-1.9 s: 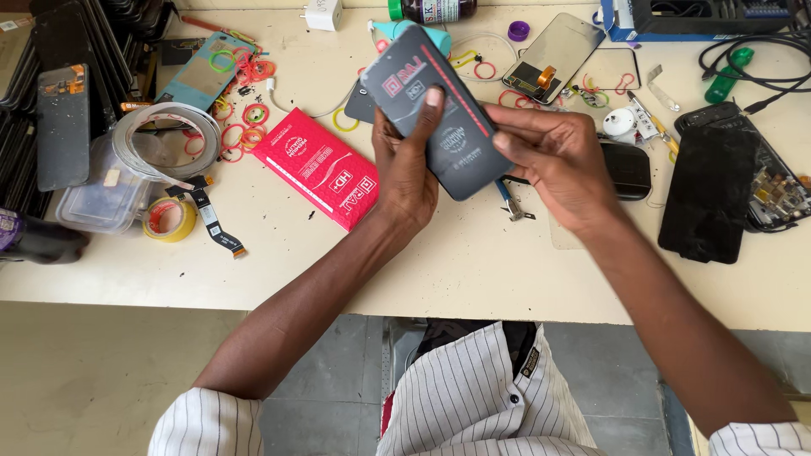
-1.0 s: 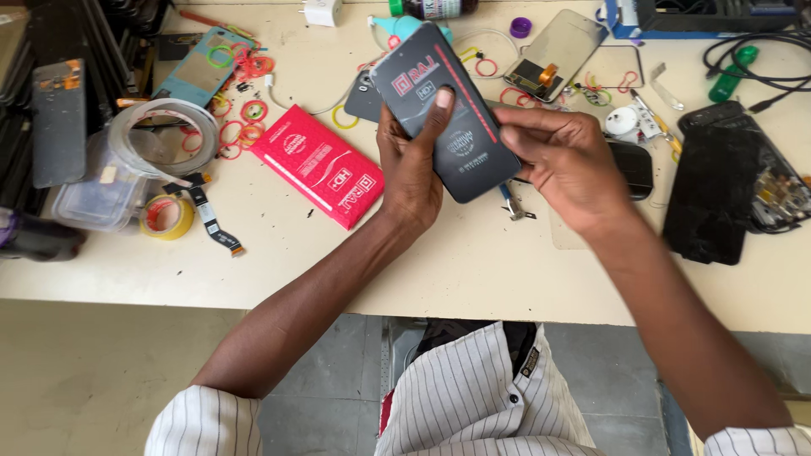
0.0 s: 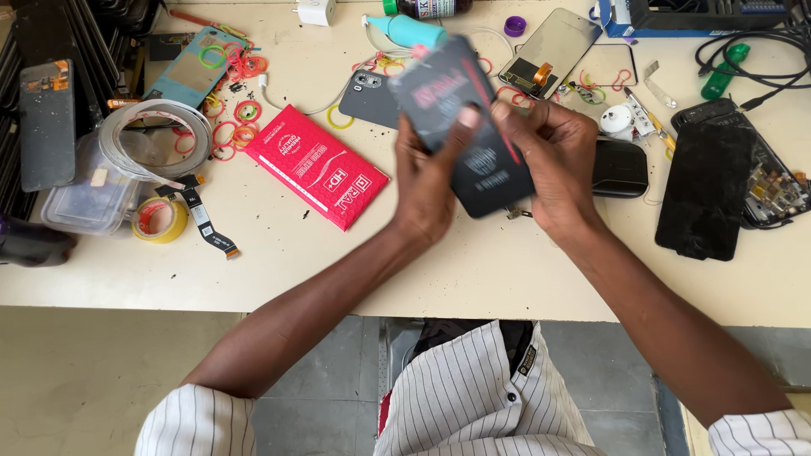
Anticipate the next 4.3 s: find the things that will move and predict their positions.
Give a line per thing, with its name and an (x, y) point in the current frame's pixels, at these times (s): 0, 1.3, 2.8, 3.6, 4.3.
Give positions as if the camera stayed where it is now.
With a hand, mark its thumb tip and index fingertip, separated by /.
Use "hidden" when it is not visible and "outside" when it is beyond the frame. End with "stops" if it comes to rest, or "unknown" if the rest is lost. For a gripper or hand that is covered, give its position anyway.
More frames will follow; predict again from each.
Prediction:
black smartphone with printed screen film and open back: (461, 127) (498, 155) (497, 153) (418, 98) (491, 194)
left hand: (465, 113)/(446, 90) (511, 147)/(499, 115) (515, 147)/(499, 113) (406, 81)/(395, 67) (478, 115)/(552, 147)
right hand: (507, 118)/(512, 141) (537, 93)/(538, 102) (538, 94)/(546, 130) (511, 153)/(495, 87) (529, 160)/(519, 132)

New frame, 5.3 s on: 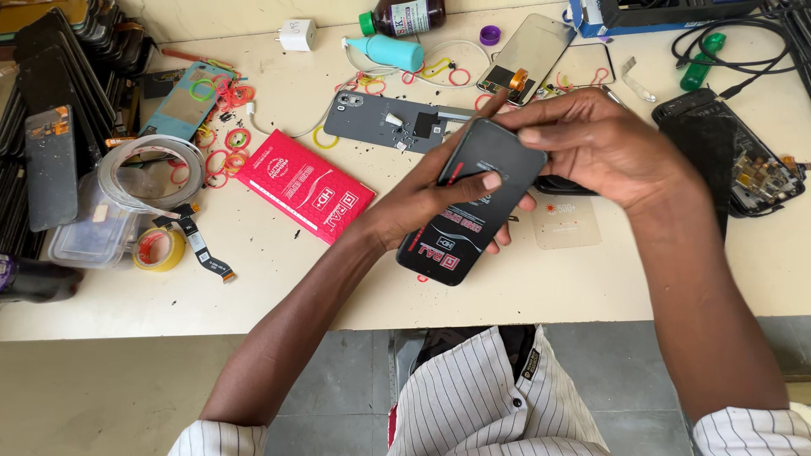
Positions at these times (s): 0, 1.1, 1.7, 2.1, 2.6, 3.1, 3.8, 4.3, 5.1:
black smartphone with printed screen film and open back: (471, 201) (446, 164) (446, 162) (473, 176) (461, 174) (443, 163) (460, 167) (449, 168) (420, 146)
left hand: (501, 187)/(494, 94) (448, 122)/(450, 72) (446, 122)/(441, 76) (481, 144)/(472, 98) (466, 137)/(461, 103) (442, 123)/(435, 84) (461, 134)/(453, 92) (448, 131)/(442, 86) (409, 111)/(411, 90)
right hand: (534, 136)/(505, 123) (490, 126)/(469, 80) (483, 129)/(474, 83) (515, 88)/(505, 110) (495, 95)/(491, 108) (482, 124)/(476, 85) (493, 116)/(486, 98) (485, 128)/(474, 87) (457, 160)/(448, 96)

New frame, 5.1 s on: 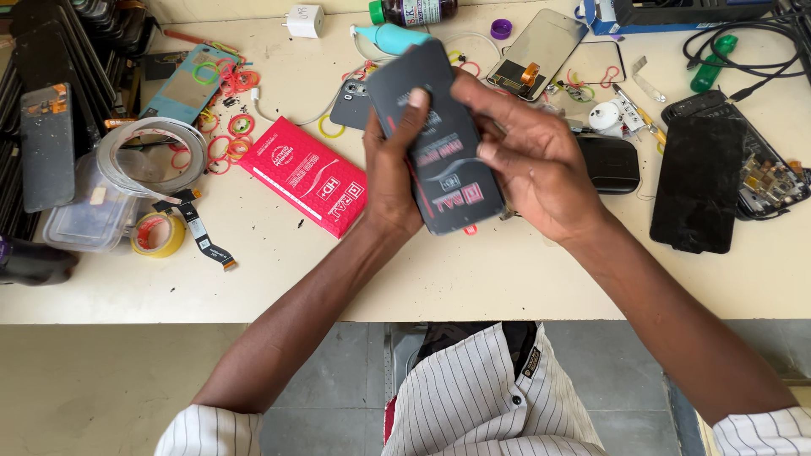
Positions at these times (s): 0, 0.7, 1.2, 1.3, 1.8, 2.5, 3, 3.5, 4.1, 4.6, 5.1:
black smartphone with printed screen film and open back: (435, 137) (428, 136) (440, 139) (418, 126) (443, 139) (443, 139) (415, 125) (397, 119) (418, 128) (435, 136) (445, 142)
left hand: (425, 99)/(425, 78) (413, 97)/(416, 78) (425, 98)/(428, 81) (398, 84)/(407, 64) (435, 101)/(436, 73) (432, 97)/(437, 75) (396, 85)/(398, 59) (371, 74)/(384, 55) (400, 86)/(406, 62) (418, 99)/(422, 78) (441, 105)/(442, 92)
right hand: (475, 152)/(467, 85) (479, 154)/(498, 60) (484, 137)/(498, 76) (474, 150)/(489, 71) (486, 122)/(498, 103) (486, 125)/(497, 107) (481, 134)/(499, 106) (479, 155)/(481, 87) (477, 141)/(493, 94) (483, 121)/(500, 106) (488, 119)/(510, 112)

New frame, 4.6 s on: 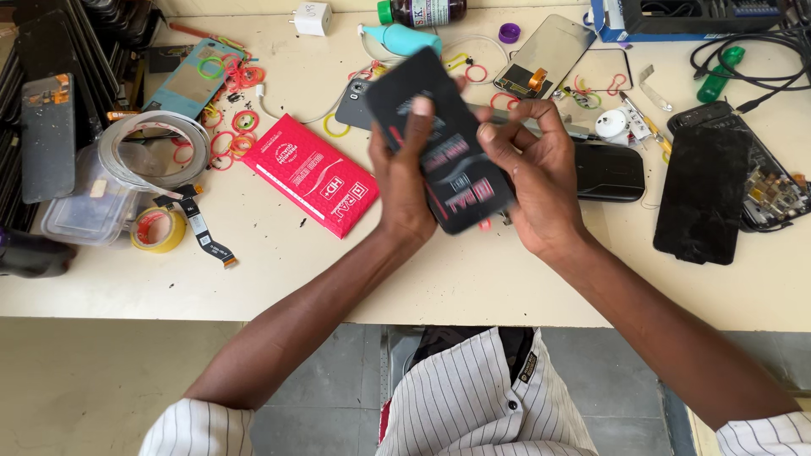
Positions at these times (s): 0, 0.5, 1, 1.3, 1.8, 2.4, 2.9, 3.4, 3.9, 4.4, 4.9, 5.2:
black smartphone with printed screen film and open back: (440, 141) (450, 147) (437, 139) (402, 119) (431, 130) (397, 115) (454, 147) (495, 188) (557, 120) (488, 253) (355, 194) (345, 187)
left hand: (426, 104)/(428, 83) (447, 110)/(448, 97) (422, 99)/(428, 77) (372, 76)/(385, 53) (423, 101)/(421, 67) (367, 73)/(377, 47) (453, 110)/(458, 99) (514, 195)/(571, 201) (487, 196)/(469, 85) (509, 215)/(538, 235) (362, 121)/(391, 147) (353, 119)/(376, 140)
right hand: (488, 127)/(505, 112) (494, 125)/(515, 118) (484, 139)/(495, 94) (494, 180)/(485, 71) (489, 139)/(495, 107) (498, 190)/(462, 92) (522, 109)/(501, 112) (538, 133)/(515, 146) (581, 152)/(566, 129) (515, 198)/(516, 181) (417, 67)/(406, 71) (404, 74)/(397, 77)

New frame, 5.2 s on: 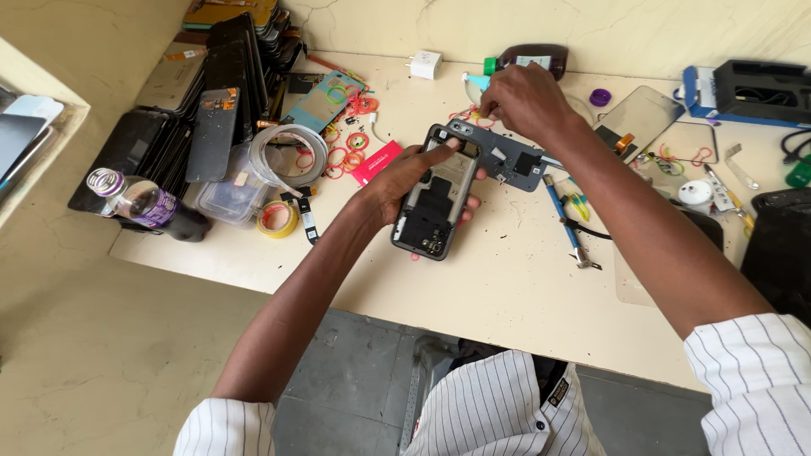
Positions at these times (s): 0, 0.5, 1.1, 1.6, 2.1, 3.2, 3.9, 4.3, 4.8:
black smartphone with printed screen film and open back: (436, 193) (436, 189) (465, 188) (545, 203) (525, 201) (516, 211) (520, 215) (515, 214) (524, 285)
yellow rubber band: hidden hidden hidden hidden hidden (591, 210) (613, 207) (647, 215) (589, 270)
left hand: (457, 139)/(469, 159) (450, 136)/(471, 160) (477, 133)/(482, 144) (573, 152)/(577, 162) (547, 143)/(571, 169) (570, 168)/(570, 183) (558, 141)/(580, 182) (551, 134)/(574, 174) (611, 268)/(582, 286)
right hand: (496, 111)/(489, 112) (493, 113)/(485, 110) (507, 131)/(505, 123) (590, 169)/(594, 160) (744, 134)/(740, 134) (602, 217)/(596, 232) (727, 241)/(698, 255) (700, 258)/(676, 248) (581, 217)/(584, 240)

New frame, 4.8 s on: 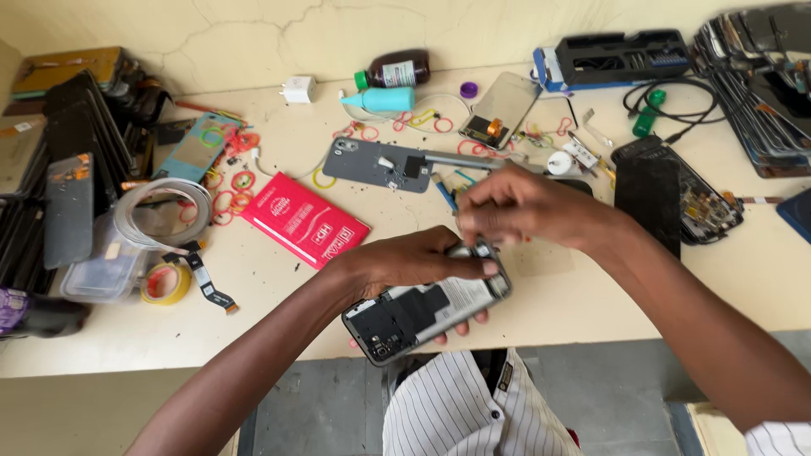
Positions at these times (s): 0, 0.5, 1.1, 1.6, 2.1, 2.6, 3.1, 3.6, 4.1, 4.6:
black smartphone with printed screen film and open back: (427, 303) (418, 272) (460, 243) (419, 244) (429, 263) (445, 235) (435, 235) (439, 242) (441, 226) (444, 264)
yellow rubber band: (485, 272) (460, 212) (472, 227) (464, 221) (456, 214) (460, 182) (450, 185) (450, 189) (427, 168) (374, 277)
left hand: (496, 268)/(484, 288) (465, 199)/(463, 217) (487, 244)/(482, 214) (451, 217)/(449, 197) (473, 223)/(464, 186) (427, 169)/(470, 159) (416, 168)/(454, 165) (417, 178)/(457, 174) (392, 172)/(418, 141) (401, 177)/(480, 226)
right hand: (467, 223)/(479, 242) (559, 253)/(552, 280) (552, 158)/(527, 197) (465, 222)/(468, 200) (468, 200)/(476, 187) (491, 181)/(482, 164) (485, 190)/(482, 174) (483, 192)/(479, 180) (485, 175)/(482, 166) (485, 226)/(457, 213)

